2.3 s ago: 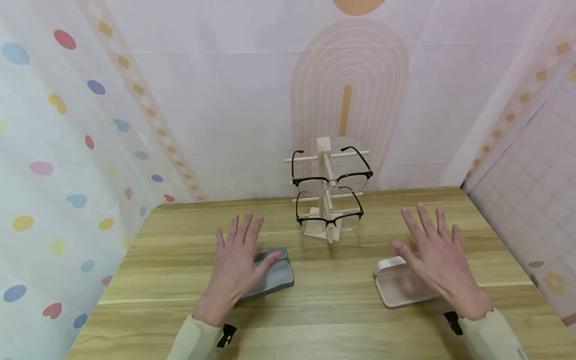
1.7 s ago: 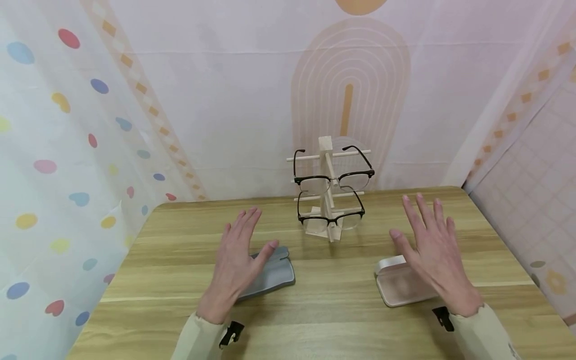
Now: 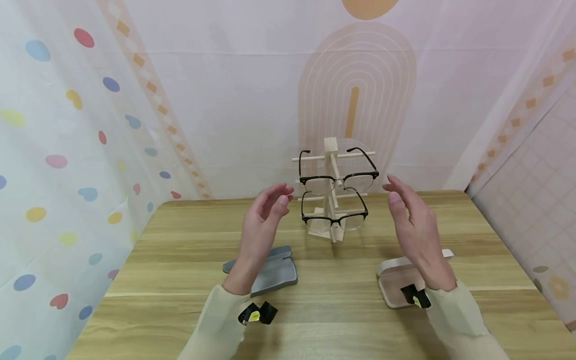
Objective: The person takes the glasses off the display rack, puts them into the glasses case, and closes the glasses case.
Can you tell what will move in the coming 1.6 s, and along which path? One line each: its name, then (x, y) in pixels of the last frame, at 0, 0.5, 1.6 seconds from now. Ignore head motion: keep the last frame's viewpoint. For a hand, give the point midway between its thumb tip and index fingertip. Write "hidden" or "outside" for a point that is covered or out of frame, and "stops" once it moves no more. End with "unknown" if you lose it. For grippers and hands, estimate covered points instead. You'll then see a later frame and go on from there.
left hand: (274, 190) (278, 182) (285, 172)
right hand: (376, 184) (370, 173) (363, 163)

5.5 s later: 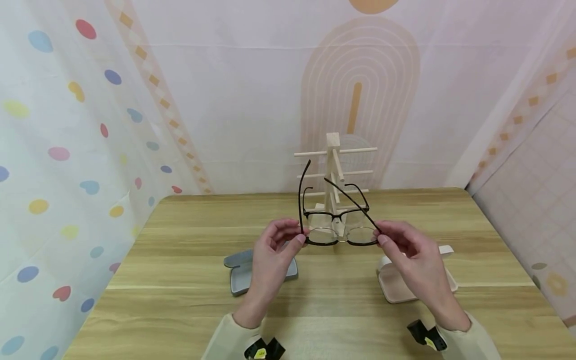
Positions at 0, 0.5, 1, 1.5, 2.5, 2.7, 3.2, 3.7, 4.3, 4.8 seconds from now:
right hand: (363, 232) (362, 238) stops

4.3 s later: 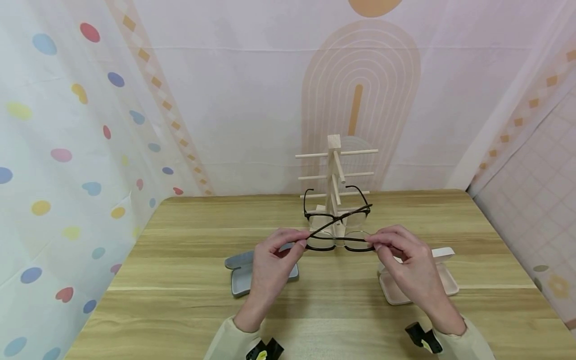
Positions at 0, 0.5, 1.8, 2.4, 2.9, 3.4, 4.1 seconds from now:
black browline glasses with rounded lenses: (341, 244) (341, 243) (313, 250) (290, 257) (275, 263) (268, 266) (266, 267)
left hand: (294, 238) (296, 240) (268, 252) (246, 262) (234, 266) (227, 269) (225, 271)
right hand: (358, 242) (359, 242) (329, 249) (306, 256) (293, 259) (284, 259) (280, 256)

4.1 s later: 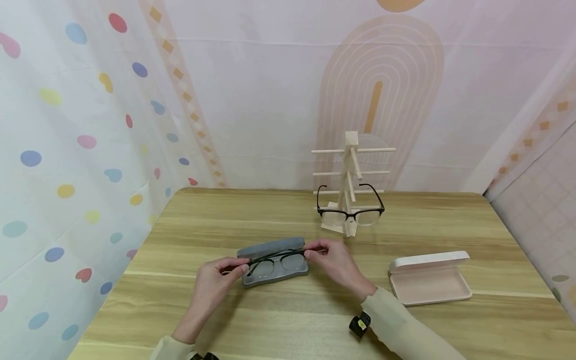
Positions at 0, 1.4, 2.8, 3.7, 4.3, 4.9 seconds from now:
left hand: (237, 262) (237, 266) (228, 247) (235, 252) (236, 260) (235, 268)
right hand: (291, 251) (289, 255) (287, 238) (284, 245) (284, 253) (281, 261)

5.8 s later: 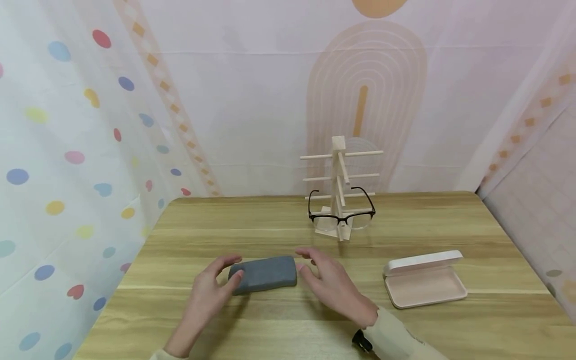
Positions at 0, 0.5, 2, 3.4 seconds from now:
left hand: (231, 263) (244, 262) (278, 226) (292, 208)
right hand: (282, 256) (303, 256) (361, 209) (359, 200)

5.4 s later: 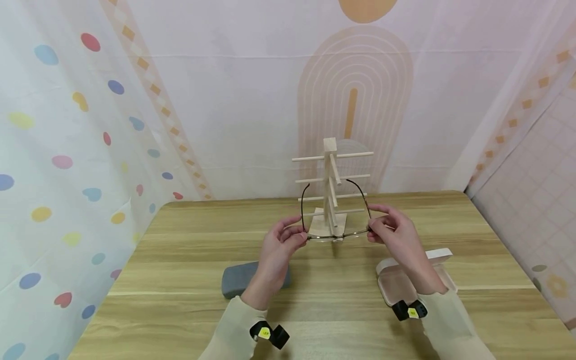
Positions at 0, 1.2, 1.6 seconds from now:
black half-rim glasses with rectangular lenses: (338, 237) (344, 259) (354, 260)
left hand: (290, 225) (296, 248) (304, 246)
right hand: (354, 214) (365, 236) (374, 239)

